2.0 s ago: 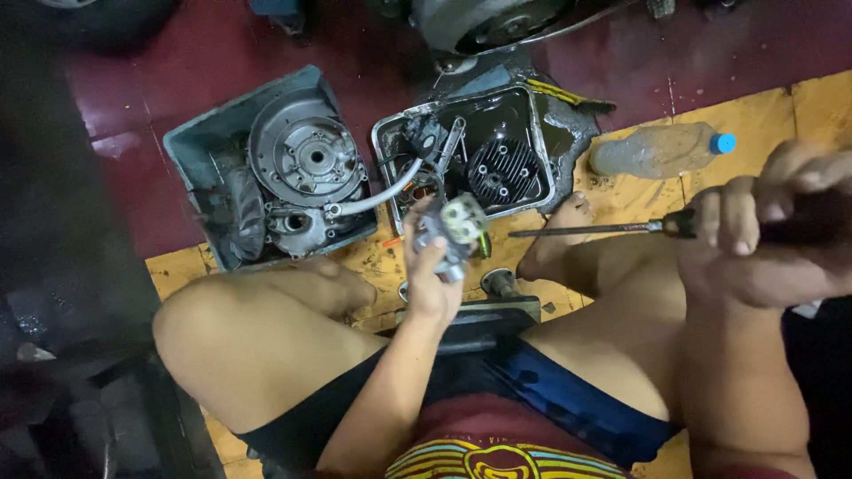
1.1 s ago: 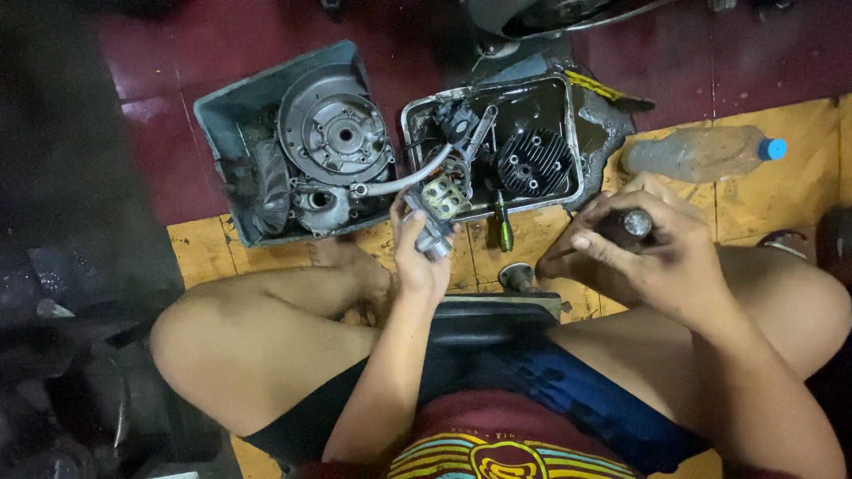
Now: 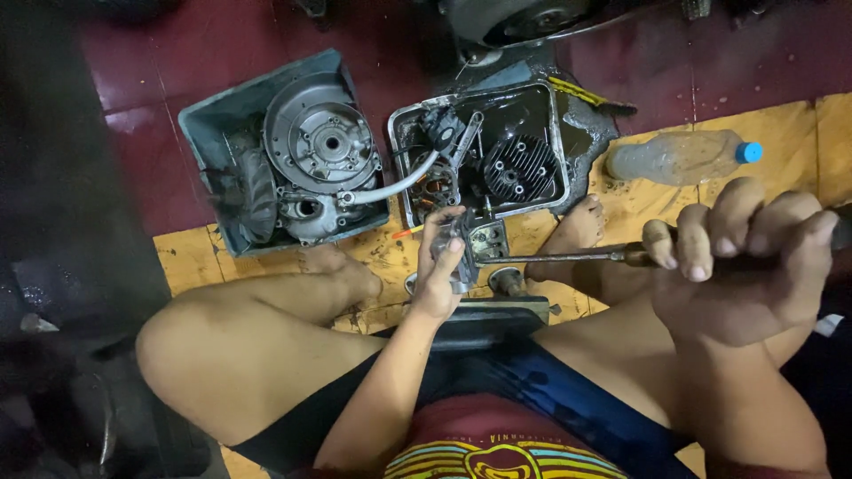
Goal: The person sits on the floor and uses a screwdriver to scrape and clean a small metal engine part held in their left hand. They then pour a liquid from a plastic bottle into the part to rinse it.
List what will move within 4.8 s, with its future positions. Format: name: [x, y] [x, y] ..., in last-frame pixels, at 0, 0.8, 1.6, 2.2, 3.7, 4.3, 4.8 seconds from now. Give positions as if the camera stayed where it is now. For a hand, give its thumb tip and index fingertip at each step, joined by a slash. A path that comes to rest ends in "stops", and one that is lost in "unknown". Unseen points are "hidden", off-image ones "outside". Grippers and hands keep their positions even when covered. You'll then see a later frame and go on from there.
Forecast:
small metal engine part (reed valve intake): [466, 251] [464, 249] [470, 254] [479, 251] [473, 249] [480, 249] [483, 252]
long screwdriver with dark handle: [639, 254] [630, 251] [620, 287] [628, 292] [605, 267] [621, 260] [613, 271]
left hand: [459, 243]/[461, 215] [460, 240]/[455, 212] [480, 245]/[455, 222] [488, 234]/[465, 221] [473, 227]/[454, 220] stops
right hand: [824, 219]/[760, 251] [819, 217]/[746, 249] outside/[710, 323] [829, 345]/[693, 356] [769, 279]/[703, 282] [834, 242]/[729, 276] [778, 266]/[690, 297]

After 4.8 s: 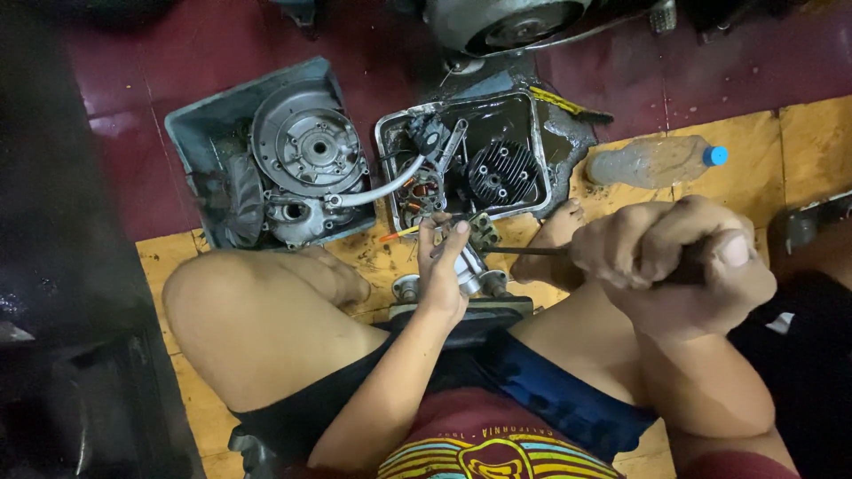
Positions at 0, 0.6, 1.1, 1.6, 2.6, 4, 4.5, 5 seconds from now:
small metal engine part (reed valve intake): [469, 250] [475, 257] [455, 245] [443, 259] [463, 286] [469, 280] [478, 289] [482, 284]
long screwdriver with dark handle: [586, 253] [588, 246] [576, 247] [669, 190] [668, 204] [653, 207] [661, 208] [672, 212]
left hand: [462, 227]/[449, 219] [472, 233]/[461, 226] [445, 235]/[425, 227] [415, 256]/[414, 229] [433, 294]/[439, 244] [442, 279]/[446, 245] [455, 268]/[471, 247] [457, 273]/[464, 242]
right hand: [728, 238]/[656, 275] [698, 245]/[644, 270] [727, 262]/[636, 242] [817, 117]/[783, 128] [801, 131]/[787, 142] [827, 134]/[776, 151] [829, 123]/[775, 155] [839, 147]/[798, 169]

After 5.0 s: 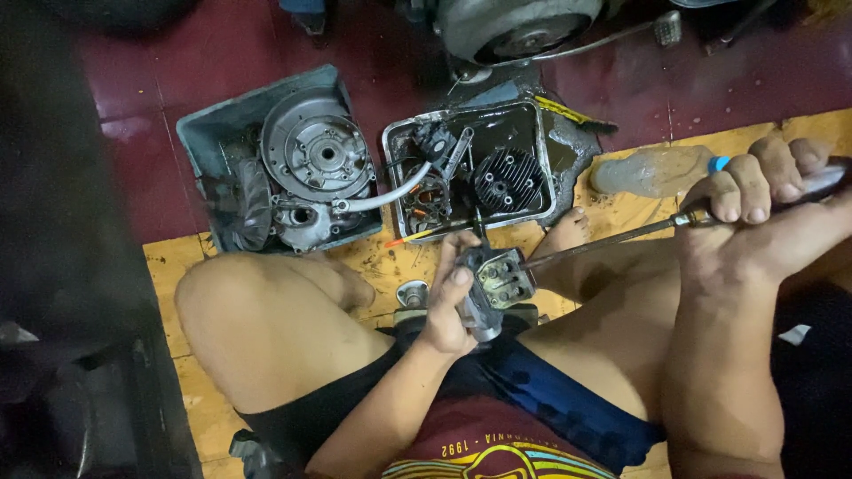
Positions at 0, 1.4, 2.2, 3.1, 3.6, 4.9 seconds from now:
small metal engine part (reed valve intake): [491, 289] [463, 279] [460, 274] [435, 232] [394, 228] [421, 226]
long screwdriver with dark handle: [680, 220] [603, 200] [605, 198] [680, 159] [536, 175] [496, 218]
left hand: [468, 277]/[474, 247] [431, 257]/[456, 241] [427, 246]/[460, 235] [404, 211]/[430, 212] [360, 202]/[383, 210] [397, 197]/[409, 204]
right hand: [846, 157]/[805, 178] [747, 143]/[696, 164] [728, 158]/[682, 174] [700, 121]/[715, 123] [515, 166]/[524, 175] [487, 212]/[486, 214]

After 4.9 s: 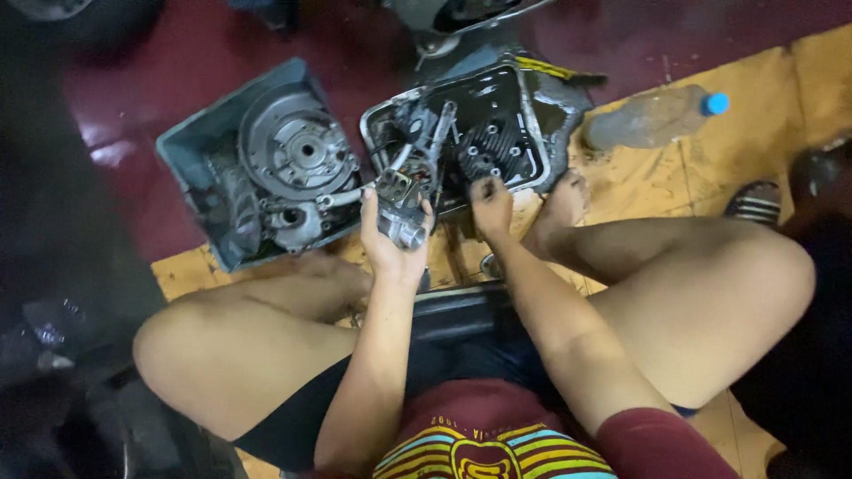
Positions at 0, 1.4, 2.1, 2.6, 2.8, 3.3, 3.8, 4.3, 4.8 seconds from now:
small metal engine part (reed valve intake): [399, 209] [364, 199] [360, 203] [368, 203] [371, 201] [383, 207] [392, 187] [402, 192] [405, 197]
long screwdriver with dark handle: [485, 189] [428, 204] [428, 204] [428, 204] [428, 204] hidden hidden hidden hidden
plastic bottle with blue cap: [654, 118] outside [544, 235] [526, 208] [501, 235] [543, 184] [529, 180] [608, 178] [606, 177]
left hand: [369, 183]/[384, 188] [334, 183]/[353, 178] [326, 183]/[347, 192] [331, 182]/[356, 187] [333, 181]/[362, 181] [346, 185]/[387, 183] [359, 176]/[394, 174] [369, 186]/[399, 182] [375, 190]/[400, 183]
right hand: [479, 184]/[479, 185] [795, 36]/[799, 58] [604, 159]/[671, 34] [602, 78]/[606, 63] [510, 181]/[552, 75] [633, 104]/[598, 86] [472, 108]/[493, 58] [463, 211]/[472, 185] [464, 213]/[474, 186]

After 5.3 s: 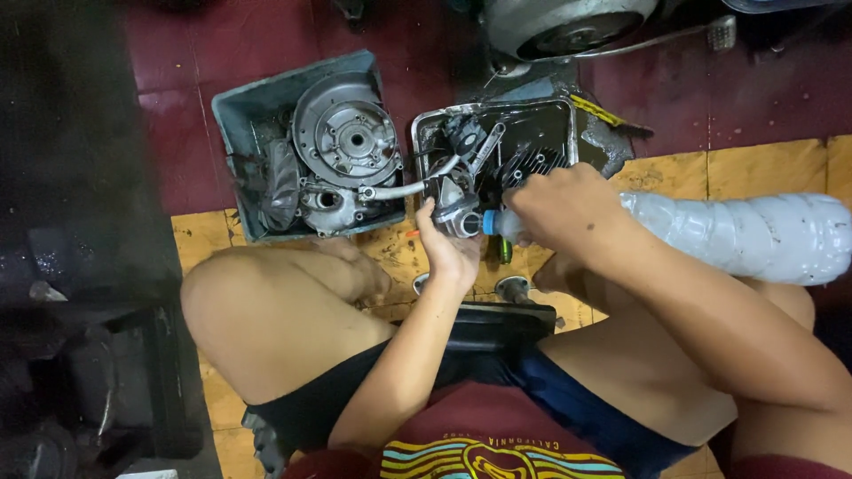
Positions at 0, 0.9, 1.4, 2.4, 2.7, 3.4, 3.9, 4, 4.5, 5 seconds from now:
small metal engine part (reed valve intake): [457, 209] [453, 213] [451, 212] [441, 197] [440, 198] [438, 198] [445, 197] [445, 196] [430, 193] [430, 195]
plastic bottle with blue cap: [675, 232] [685, 240] [680, 235] [637, 228] [650, 229] [615, 228] [540, 181] [540, 179] [498, 211] [470, 214]
left hand: [431, 199]/[451, 195] [431, 203]/[451, 202] [427, 203]/[444, 203] [425, 201]/[411, 189] [421, 205]/[401, 194] [421, 200]/[405, 192] [421, 189]/[435, 183] [422, 193]/[434, 191] [429, 183]/[430, 188] [413, 199]/[432, 198]
right hand: [516, 249]/[536, 224] [540, 257]/[547, 228] [540, 233]/[544, 209] [528, 236]/[526, 208] [531, 230]/[542, 213] [532, 226]/[537, 211] [535, 168]/[554, 132] [538, 156]/[560, 126] [499, 208]/[508, 170] [479, 244]/[470, 179]

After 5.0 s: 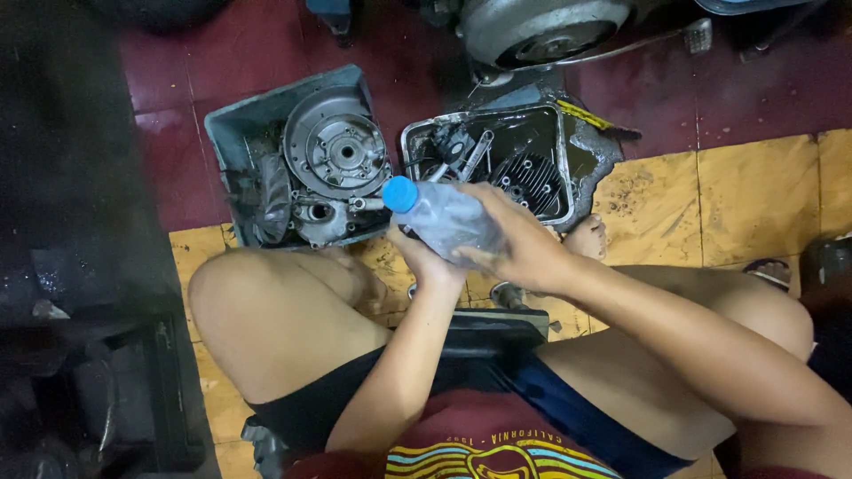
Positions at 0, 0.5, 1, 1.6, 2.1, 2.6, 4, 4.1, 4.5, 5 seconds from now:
small metal engine part (reed valve intake): [415, 205] [416, 207] [432, 203] [432, 207] [436, 208] [437, 208] [435, 215] stops
plastic bottle with blue cap: [450, 224] [493, 210] [626, 213] [655, 211] [660, 210] [663, 211] stops
left hand: [399, 209]/[419, 207] [392, 209]/[424, 207] [404, 204]/[422, 191] [411, 209]/[420, 198] [416, 210]/[420, 198] [415, 211]/[425, 203] [407, 211]/[439, 207] stops
right hand: [460, 253]/[448, 189] [486, 211]/[496, 182] [539, 232]/[581, 213] [551, 225]/[577, 205] [586, 214]/[585, 212] [595, 215]/[594, 217] [558, 242]/[589, 216] [564, 240]/[578, 214] [555, 239]/[581, 216] [565, 240]/[585, 218]

